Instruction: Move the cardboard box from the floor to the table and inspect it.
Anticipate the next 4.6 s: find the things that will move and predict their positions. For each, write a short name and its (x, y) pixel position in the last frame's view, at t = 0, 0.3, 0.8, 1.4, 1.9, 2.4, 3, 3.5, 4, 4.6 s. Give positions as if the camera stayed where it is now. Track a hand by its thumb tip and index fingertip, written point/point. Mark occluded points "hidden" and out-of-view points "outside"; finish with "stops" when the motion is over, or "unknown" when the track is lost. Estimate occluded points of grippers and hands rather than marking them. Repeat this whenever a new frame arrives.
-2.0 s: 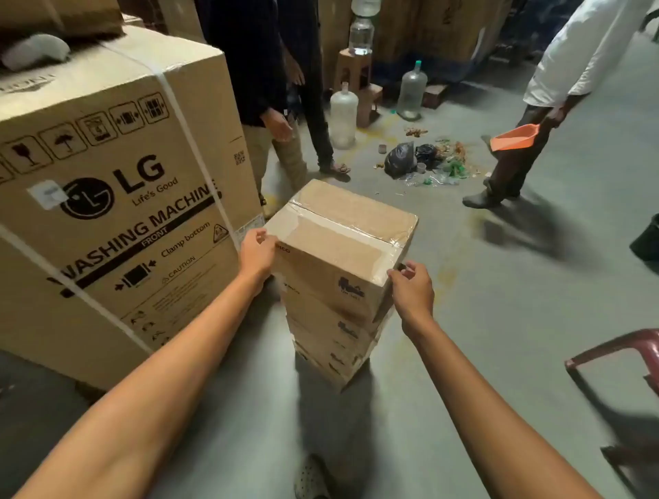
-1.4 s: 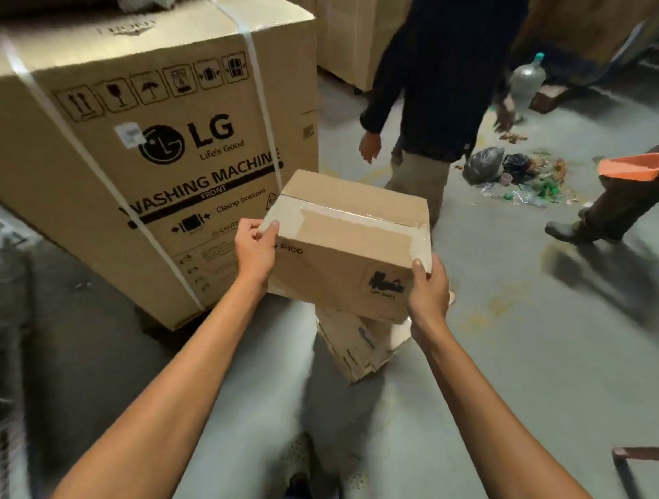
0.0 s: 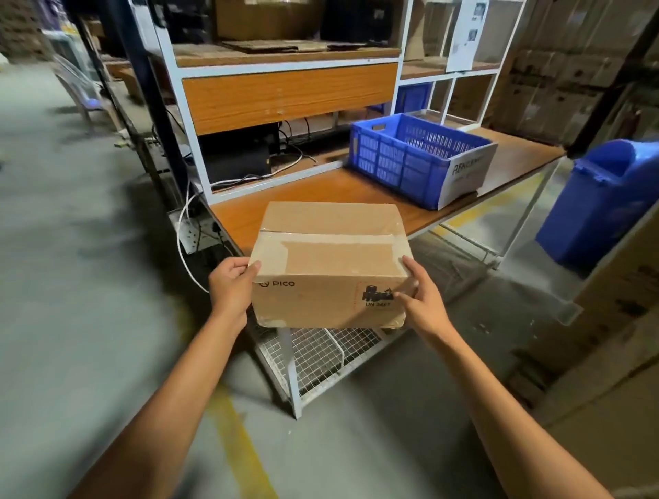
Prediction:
small taped cardboard box: (329, 264) (319, 241) (317, 198) (312, 188) (310, 188) (310, 186) (308, 196) (311, 201) stops
left hand: (256, 262)/(254, 261) (260, 243)/(258, 240) (267, 205)/(269, 202) (275, 179)/(279, 181) (285, 186)/(285, 185) (286, 179)/(288, 181) (289, 188)/(292, 169) (287, 191)/(298, 166) (311, 194)/(325, 168) (337, 186)/(340, 170)
right hand: (396, 295)/(402, 258) (370, 260)/(378, 232) (357, 217)/(356, 196) (327, 192)/(331, 197) (332, 184)/(334, 185) (319, 183)/(320, 185) (297, 190)/(302, 172) (314, 194)/(313, 176) (336, 187)/(331, 171) (338, 185)/(339, 174)

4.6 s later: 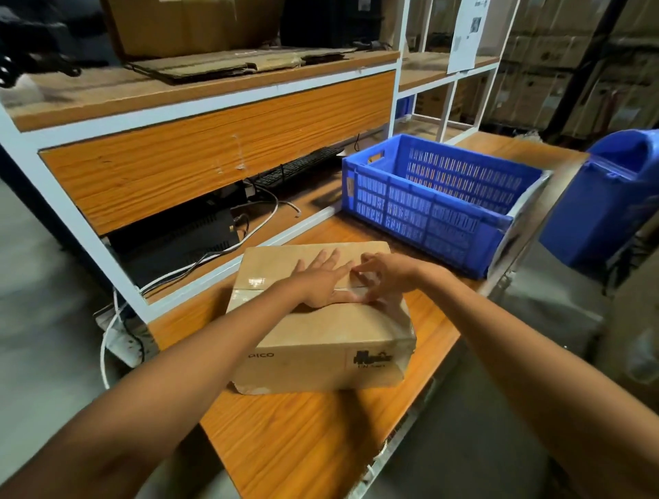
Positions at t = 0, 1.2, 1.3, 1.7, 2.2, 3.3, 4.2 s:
small taped cardboard box: (320, 319) (313, 315) (314, 316) (317, 323) (303, 314) (310, 320) (315, 293)
left hand: (358, 297)/(354, 258) (265, 284)/(261, 297) (251, 265)/(245, 285) (305, 289)/(284, 269) (292, 299)/(290, 273) (280, 255)/(268, 239) (230, 191)/(253, 211)
right hand: (361, 296)/(354, 267) (302, 313)/(315, 284) (294, 316)/(317, 291) (324, 298)/(334, 274) (329, 313)/(333, 293) (311, 260)/(317, 239) (385, 182)/(364, 203)

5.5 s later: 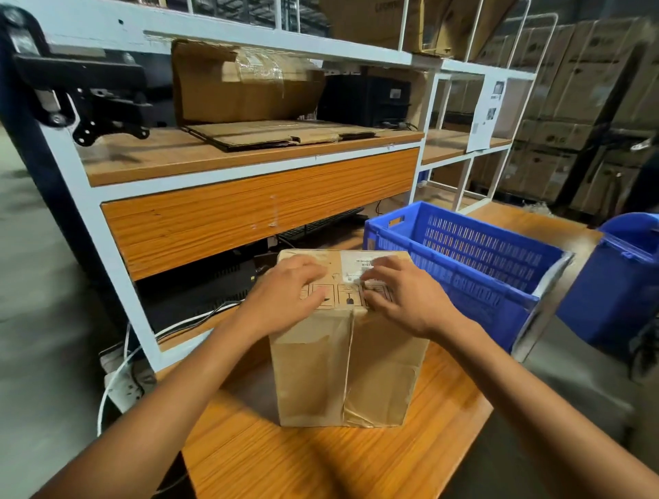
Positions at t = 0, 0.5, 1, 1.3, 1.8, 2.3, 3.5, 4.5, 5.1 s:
small taped cardboard box: (347, 340) (346, 341) (347, 337) (347, 337) (346, 337) (347, 333) (342, 396) stops
left hand: (328, 285)/(328, 272) (331, 273)/(333, 270) (327, 266)/(322, 246) (337, 275)/(322, 249) (319, 269)/(296, 249) (294, 283)/(287, 272) (311, 419)/(314, 413) (331, 374)/(325, 339) (304, 370)/(314, 329)
right hand: (364, 288)/(362, 278) (337, 284)/(347, 270) (340, 270)/(348, 258) (359, 271)/(362, 265) (371, 285)/(400, 247) (410, 293)/(402, 289) (363, 419)/(362, 415) (337, 388)/(343, 358) (375, 365)/(368, 336)

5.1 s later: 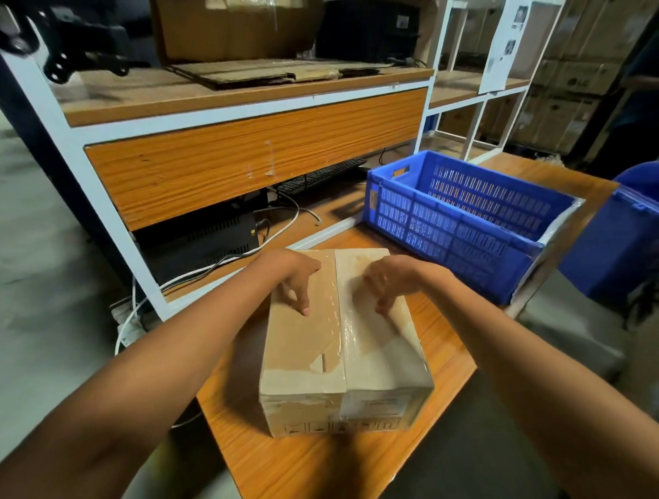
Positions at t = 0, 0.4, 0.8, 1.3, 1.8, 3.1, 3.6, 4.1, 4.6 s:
small taped cardboard box: (343, 343) (347, 352) (347, 350) (347, 352) (348, 362) (329, 288) (331, 284) (341, 279) (341, 278)
left hand: (306, 315)/(316, 277) (317, 318)/(305, 283) (345, 289)/(328, 248) (296, 259)/(281, 266) (279, 244)/(288, 268) (296, 237)/(290, 252) (301, 235)/(291, 218) (293, 228)/(288, 247) (308, 226)/(295, 206)
right hand: (375, 309)/(369, 283) (363, 297)/(366, 277) (347, 291)/(354, 270) (370, 273)/(383, 255) (388, 269)/(383, 266) (357, 234)/(362, 239) (361, 228)/(355, 225) (362, 229)/(361, 229) (346, 212)/(332, 201)

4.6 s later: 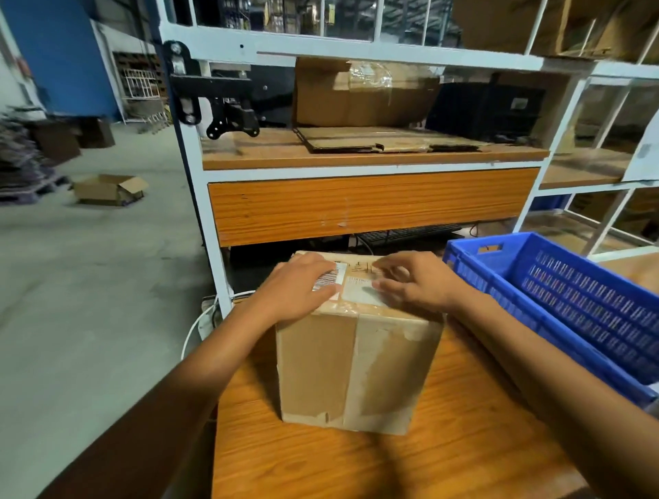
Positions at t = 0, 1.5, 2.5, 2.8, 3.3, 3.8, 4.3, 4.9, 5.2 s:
small taped cardboard box: (356, 342) (356, 345) (348, 380) (350, 377) (351, 384) (350, 401) stops
left hand: (338, 284)/(337, 262) (314, 277)/(309, 274) (294, 351)/(303, 355) (348, 400)/(347, 374) (348, 387)/(343, 347) (338, 400)/(338, 336) (317, 372)/(340, 323) (327, 323)/(332, 314) (328, 318)/(326, 299)
right hand: (373, 280)/(372, 266) (412, 306)/(411, 300) (412, 378)/(419, 374) (376, 405)/(371, 392) (359, 415)/(360, 366) (361, 408)/(361, 362) (366, 376)/(365, 352) (382, 350)/(374, 320) (373, 340)/(378, 318)

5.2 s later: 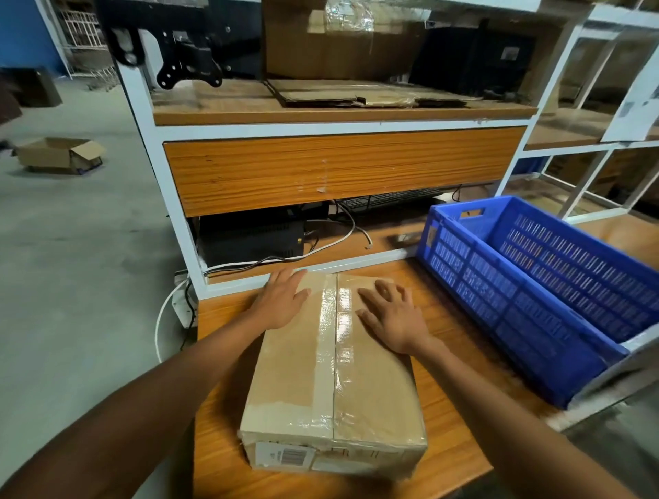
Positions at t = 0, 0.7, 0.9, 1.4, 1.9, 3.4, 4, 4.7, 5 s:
small taped cardboard box: (335, 372) (337, 319) (340, 307) (341, 319) (334, 323) (350, 331) (352, 346) (351, 349) (346, 345)
left hand: (309, 289)/(306, 269) (280, 200)/(286, 213) (288, 221)/(292, 228) (322, 238)/(329, 229) (329, 243)/(292, 256) (350, 325)/(352, 295) (343, 300)/(337, 306) (347, 251)/(347, 245) (353, 262)/(349, 237)
right hand: (357, 309)/(361, 287) (391, 226)/(408, 222) (395, 231)/(405, 231) (347, 248)/(354, 240) (422, 219)/(423, 241) (340, 339)/(352, 294) (346, 298)/(345, 285) (358, 261)/(371, 245) (356, 265)/(365, 241)

